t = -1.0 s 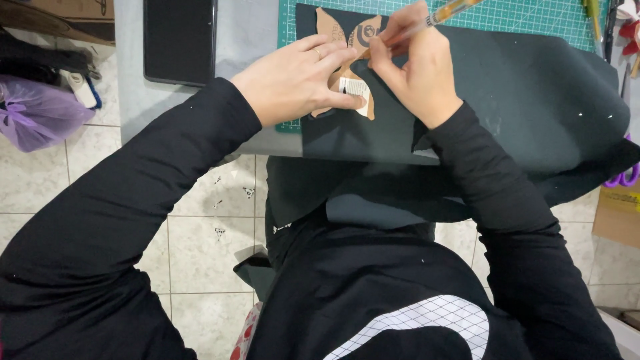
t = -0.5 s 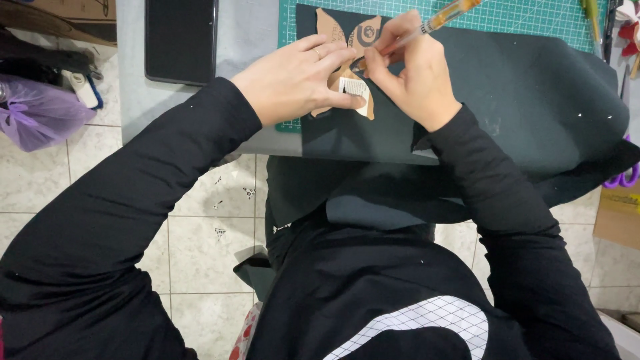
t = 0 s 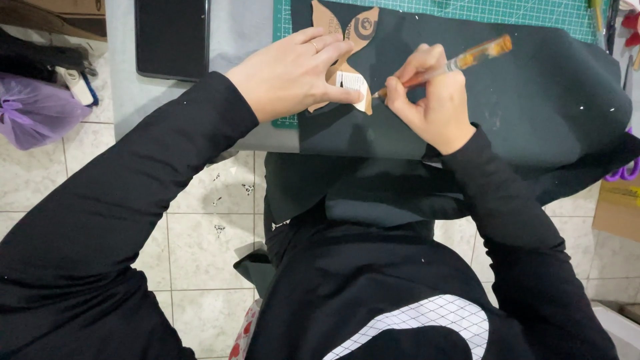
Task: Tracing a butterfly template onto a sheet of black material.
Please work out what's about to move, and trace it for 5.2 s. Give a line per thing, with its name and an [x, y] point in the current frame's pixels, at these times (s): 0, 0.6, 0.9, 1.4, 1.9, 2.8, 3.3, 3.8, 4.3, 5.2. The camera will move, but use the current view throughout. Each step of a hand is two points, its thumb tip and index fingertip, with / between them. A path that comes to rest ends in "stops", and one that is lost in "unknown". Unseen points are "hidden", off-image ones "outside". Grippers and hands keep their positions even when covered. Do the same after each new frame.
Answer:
cardboard butterfly template: [341, 58] [342, 59] [343, 60] [344, 59] [344, 59] [344, 58] [342, 59] [343, 59] [344, 58] [339, 78]
orange gel pen: [442, 68] [458, 73] [444, 9] outside [428, 4] [413, 9] outside outside outside [479, 157]
left hand: [333, 92]/[359, 91] [332, 94]/[360, 94] [333, 89]/[358, 93] [335, 84]/[361, 90] [336, 83]/[361, 87] [336, 82]/[360, 88] [337, 83]/[361, 88] [340, 83]/[362, 88] [339, 84]/[362, 88] [328, 113]/[303, 100]
right hand: [389, 80]/[407, 75] [402, 81]/[424, 76] [428, 12]/[437, 13] outside [394, 17]/[410, 12] [393, 18]/[410, 12] outside outside outside [463, 122]/[485, 115]

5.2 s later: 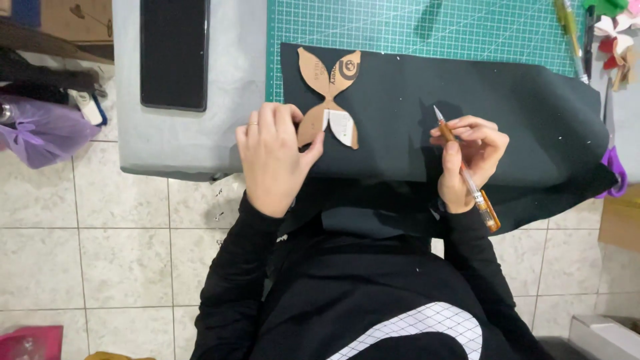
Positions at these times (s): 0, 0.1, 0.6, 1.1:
cardboard butterfly template: [329, 100] [323, 96] [220, 75] outside
left hand: [320, 132]/[295, 120] [307, 125]/[287, 112] [180, 105]/[165, 101] outside

